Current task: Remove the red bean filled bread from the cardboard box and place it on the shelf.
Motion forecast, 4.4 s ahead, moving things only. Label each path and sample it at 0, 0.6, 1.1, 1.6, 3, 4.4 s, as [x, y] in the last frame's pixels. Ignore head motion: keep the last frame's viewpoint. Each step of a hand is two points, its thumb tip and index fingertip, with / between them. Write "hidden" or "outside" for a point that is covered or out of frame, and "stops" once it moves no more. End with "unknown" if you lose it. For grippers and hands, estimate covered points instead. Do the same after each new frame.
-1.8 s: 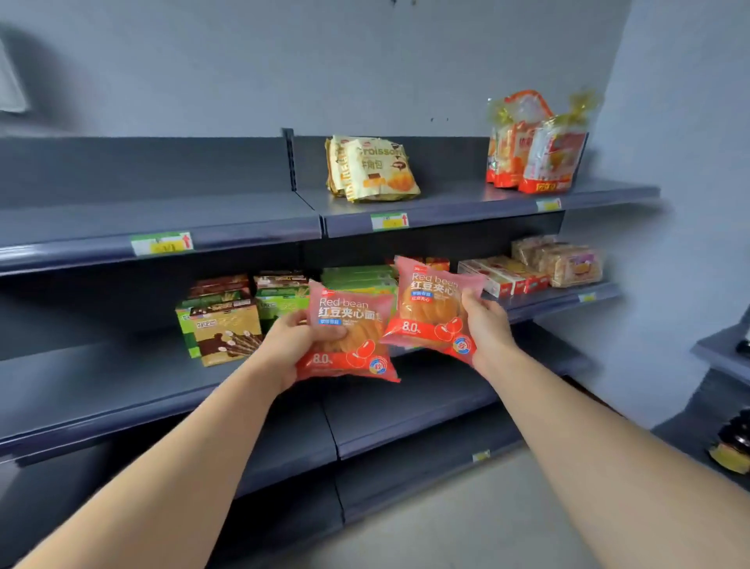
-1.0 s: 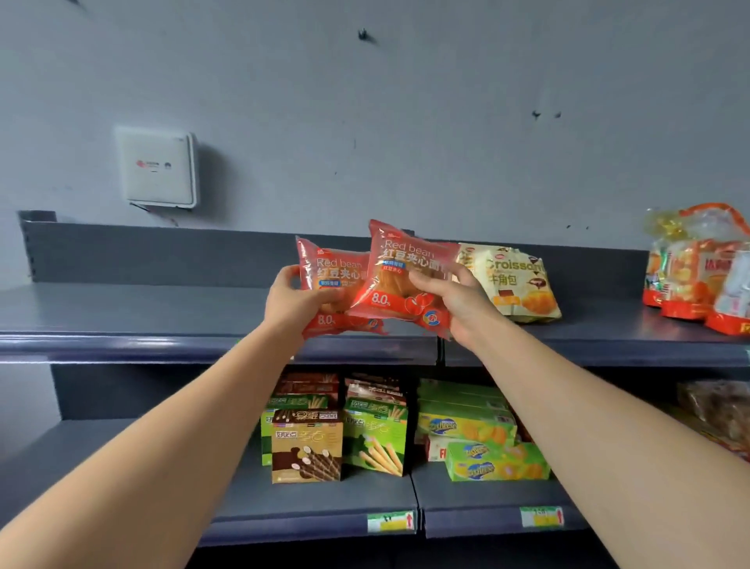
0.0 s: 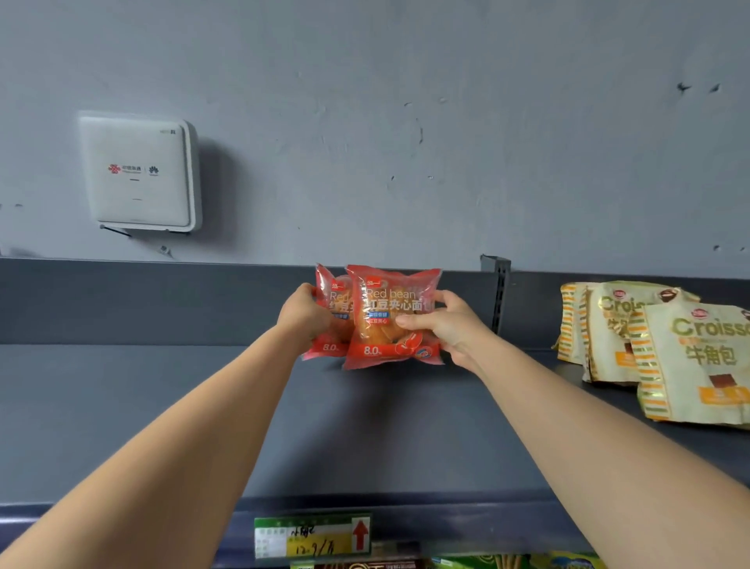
red bean bread packet: [390, 317] [387, 333] [390, 338] [390, 342] [425, 455] hidden
left hand: [353, 326]/[327, 298] [336, 328]/[341, 319] [349, 338]/[327, 317] [342, 351]/[333, 341] outside unknown
right hand: [393, 325]/[416, 297] [392, 347]/[395, 321] [393, 349]/[414, 319] [407, 373]/[431, 332] outside unknown

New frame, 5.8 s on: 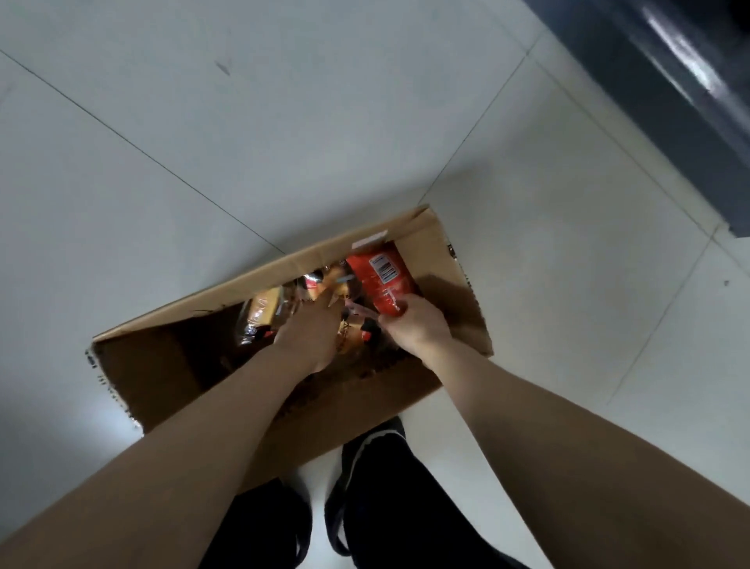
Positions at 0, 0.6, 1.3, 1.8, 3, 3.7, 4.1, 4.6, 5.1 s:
clear milk toast packet: [332, 293] [316, 301] hidden hidden hidden hidden hidden hidden hidden
left hand: [332, 343]/[341, 294] [314, 350]/[314, 317] unknown
right hand: [379, 314]/[390, 306] [380, 291]/[390, 281] unknown

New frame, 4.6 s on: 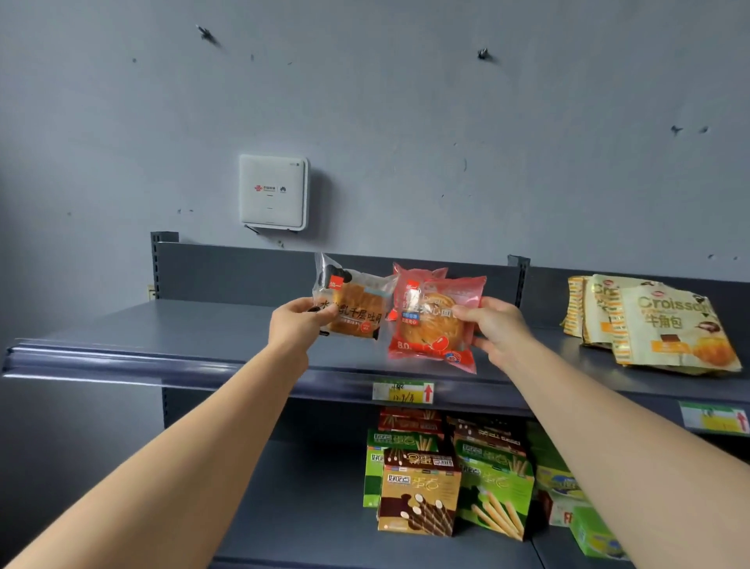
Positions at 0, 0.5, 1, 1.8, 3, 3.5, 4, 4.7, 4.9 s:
red bean bread packet: [435, 321] [415, 311] [414, 308] [412, 310] [412, 313] [411, 311] [411, 311] [411, 311] hidden
left hand: [338, 304]/[331, 302] [341, 303]/[335, 303] [343, 299]/[333, 302] [346, 300]/[336, 299] [370, 311]/[355, 313] [369, 328]/[366, 331] [413, 368]/[415, 375] outside outside
right hand: [449, 312]/[456, 307] [428, 305]/[429, 297] [428, 300]/[430, 294] [426, 302]/[429, 296] [439, 305]/[449, 298] [447, 333]/[451, 325] [525, 411]/[530, 404] outside unknown

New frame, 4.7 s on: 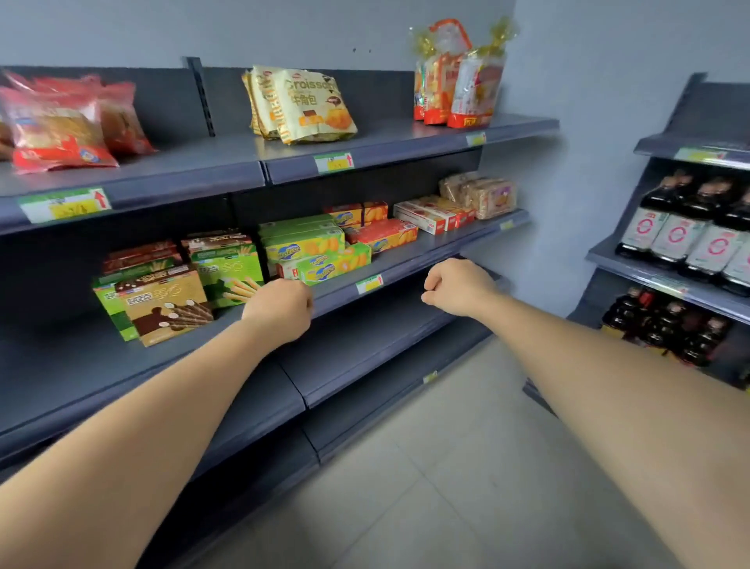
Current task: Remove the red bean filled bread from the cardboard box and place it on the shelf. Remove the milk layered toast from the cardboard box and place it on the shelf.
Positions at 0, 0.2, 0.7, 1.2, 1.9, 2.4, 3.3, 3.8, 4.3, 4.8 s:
clear milk toast packet: hidden hidden outside outside outside outside outside [598, 561] [556, 449] [433, 374]
clear milk toast packet: hidden hidden outside outside outside outside outside outside [604, 434] [497, 350]
left hand: [303, 305]/[305, 312] [376, 336]/[372, 338] [504, 396]/[496, 400] [607, 497]/[601, 498] outside outside outside [596, 554]/[589, 556] [553, 439]/[549, 446] [431, 364]/[417, 372]
right hand: [422, 293]/[425, 292] [488, 329]/[490, 330] [626, 434]/[631, 439] [725, 558]/[717, 559] outside outside outside [656, 565]/[652, 556] [626, 432]/[630, 427] [517, 344]/[523, 344]

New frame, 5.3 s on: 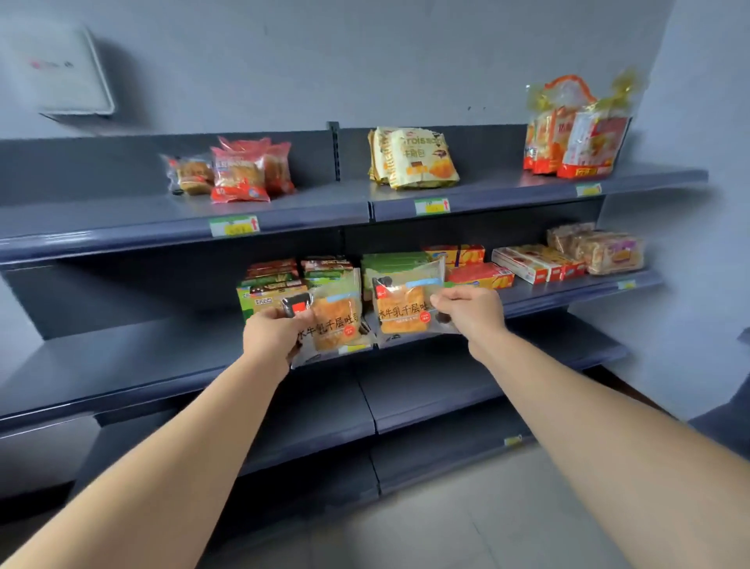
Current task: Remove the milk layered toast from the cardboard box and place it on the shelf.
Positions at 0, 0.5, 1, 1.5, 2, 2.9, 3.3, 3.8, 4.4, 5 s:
clear milk toast packet: [329, 318] [200, 230] [125, 178] [123, 175] [143, 185] [156, 182] [156, 182] [150, 180] stops
clear milk toast packet: [407, 303] [283, 212] [200, 171] [166, 163] [173, 171] [183, 169] [179, 168] [186, 171] stops
left hand: [315, 309]/[304, 314] [180, 224]/[172, 232] [108, 167]/[89, 174] [105, 168]/[98, 173] [129, 180]/[122, 182] [142, 169]/[131, 175] [140, 178]/[125, 177] [128, 189]/[125, 193] [153, 229]/[155, 234] [211, 315]/[211, 318]
right hand: [431, 296]/[436, 291] [302, 205]/[308, 200] [219, 164]/[223, 162] [178, 162]/[180, 161] [180, 166]/[186, 168] [192, 168]/[192, 168] [186, 169]/[192, 164] [189, 181]/[189, 182] [239, 215]/[240, 219] [320, 302]/[320, 308]

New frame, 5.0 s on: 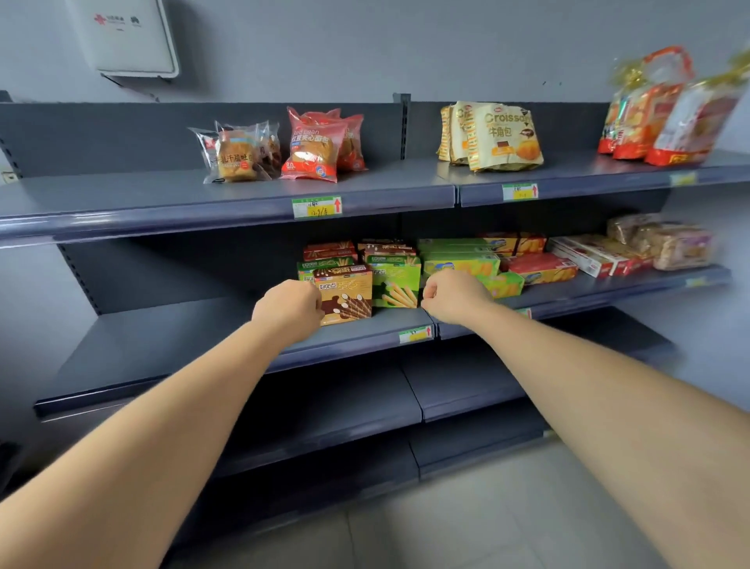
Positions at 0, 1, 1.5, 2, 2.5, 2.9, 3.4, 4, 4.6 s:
left hand: [315, 308]/[313, 311] [657, 470]/[647, 473] outside outside outside outside outside outside outside
right hand: [430, 299]/[427, 306] outside outside outside outside outside outside outside outside

